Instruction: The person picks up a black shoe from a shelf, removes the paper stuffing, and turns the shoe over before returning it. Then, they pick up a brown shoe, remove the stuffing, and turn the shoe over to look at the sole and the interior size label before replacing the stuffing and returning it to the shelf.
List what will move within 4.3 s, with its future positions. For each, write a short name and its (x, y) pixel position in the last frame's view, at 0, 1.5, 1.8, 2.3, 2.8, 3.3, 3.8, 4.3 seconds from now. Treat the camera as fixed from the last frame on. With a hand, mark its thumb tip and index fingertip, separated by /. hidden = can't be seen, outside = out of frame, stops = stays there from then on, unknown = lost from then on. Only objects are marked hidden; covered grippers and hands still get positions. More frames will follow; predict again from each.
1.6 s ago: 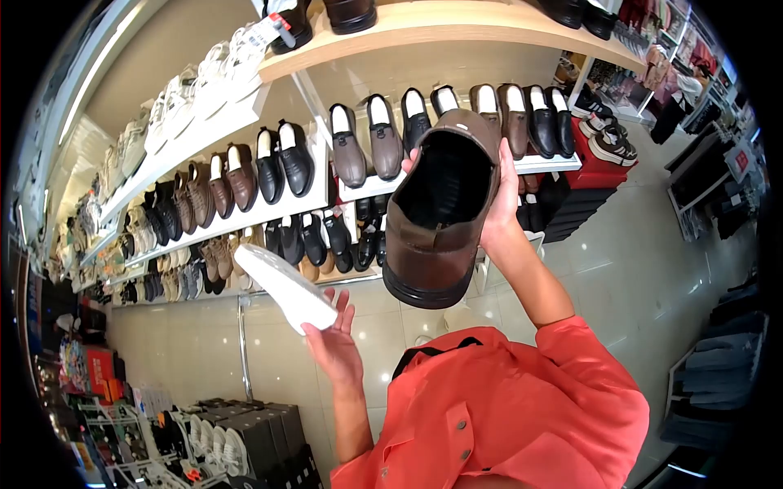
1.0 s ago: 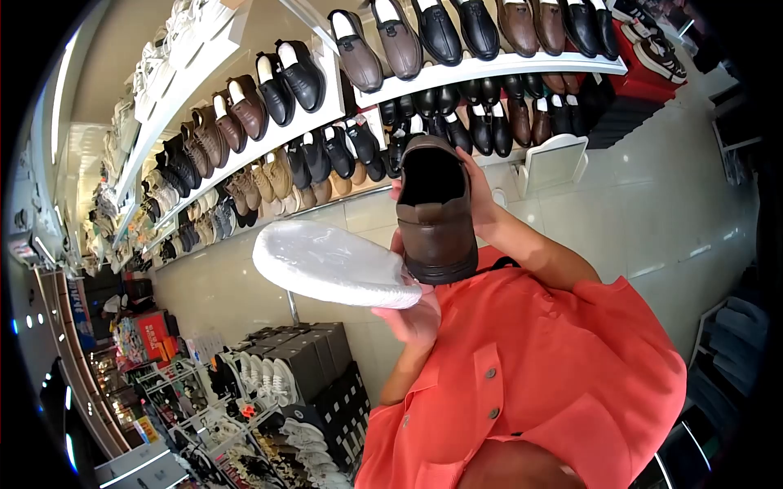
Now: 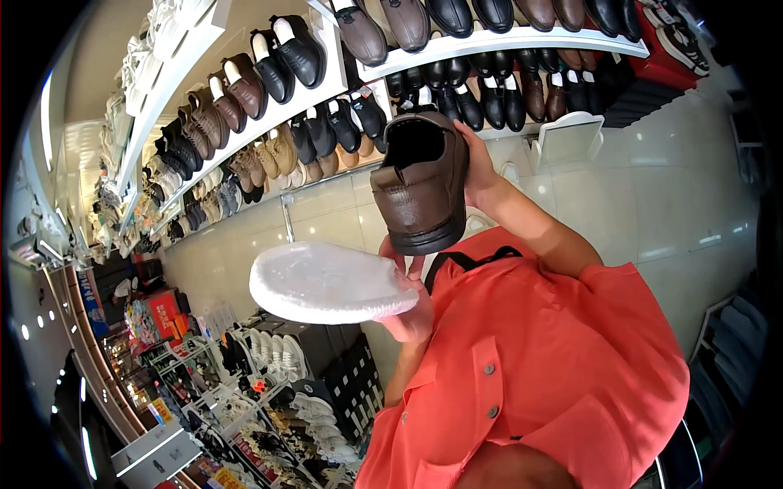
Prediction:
brown leather slip-on shoe: (422, 181) (352, 208) (370, 246) (452, 306) (481, 326) (472, 342) (484, 339) (490, 347)
white foam shoe stuffing: (330, 282) (252, 353) (238, 185) (494, 182) (497, 235) (518, 243) (512, 179) (461, 225)
left hand: (370, 313)/(374, 248) (297, 339)/(268, 274) (247, 232)/(233, 221) (457, 188)/(450, 162) (480, 235)/(468, 220) (487, 245)/(485, 231) (471, 207)/(472, 197) (439, 251)/(451, 239)
right hand: (456, 119)/(415, 126) (420, 135)/(374, 151) (422, 157)/(378, 173) (456, 227)/(434, 254) (495, 261)/(483, 248) (432, 287)/(438, 281) (453, 280)/(465, 281) (469, 285)/(494, 281)

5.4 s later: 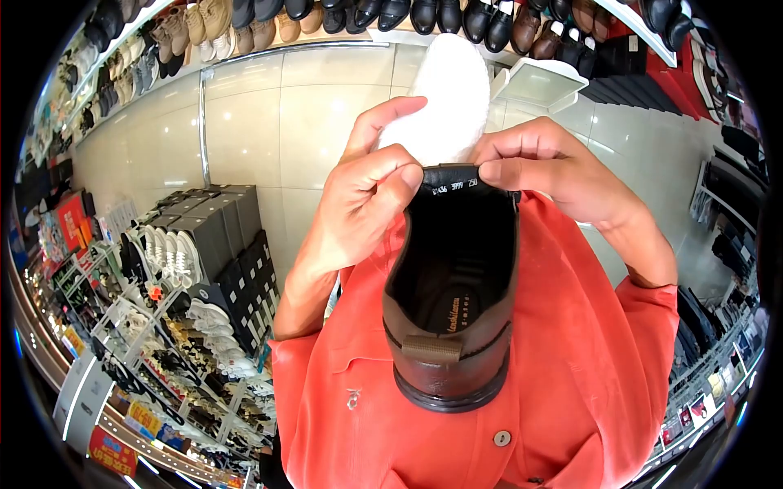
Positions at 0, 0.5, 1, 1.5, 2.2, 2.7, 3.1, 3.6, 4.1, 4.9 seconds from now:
brown leather slip-on shoe: (453, 287) (455, 278) (453, 277) (449, 276) (453, 273) (455, 271) (454, 271) (458, 273) (457, 273) (453, 254)
white foam shoe stuffing: (444, 104) (445, 95) (442, 97) (441, 98) (440, 96) (443, 92) (447, 93) (452, 96) (452, 96) (406, 70)
left hand: (413, 173)/(413, 190) (415, 164)/(414, 183) (410, 170)/(407, 189) (411, 172)/(405, 190) (410, 168)/(410, 186) (415, 163)/(411, 183) (418, 163)/(413, 184) (423, 167)/(418, 186) (423, 168)/(415, 187) (399, 129)/(379, 135)
right hand: (484, 174)/(482, 191) (485, 163)/(480, 180) (483, 163)/(481, 183) (481, 167)/(482, 187) (481, 163)/(484, 183) (485, 161)/(489, 181) (490, 162)/(492, 182) (492, 164)/(497, 185) (491, 161)/(498, 184) (494, 145)/(497, 159)

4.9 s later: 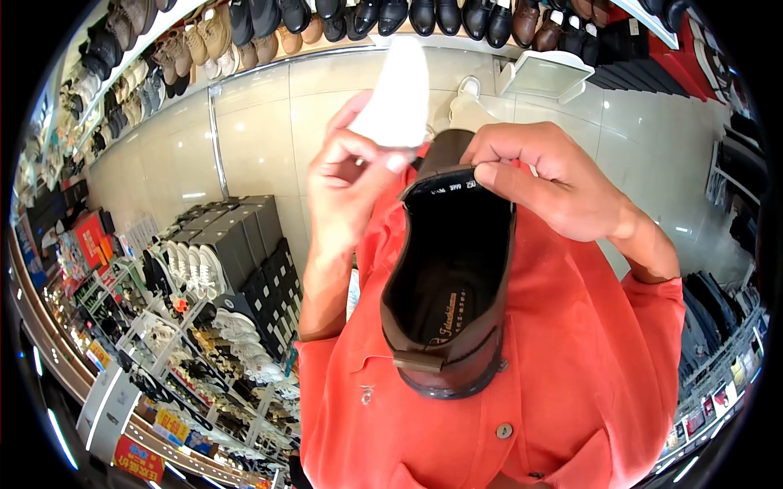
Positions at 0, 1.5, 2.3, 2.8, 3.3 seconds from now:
brown leather slip-on shoe: (449, 275) (380, 105) outside outside outside
white foam shoe stuffing: (396, 98) (325, 9) (327, 28) (338, 64) (384, 71)
left hand: (395, 157)/(377, 164) (427, 257)/(201, 99) (399, 174)/(368, 90) (347, 178)/(252, 29) (362, 146)/(304, 15)
right hand: (483, 170)/(489, 181) outside outside outside outside

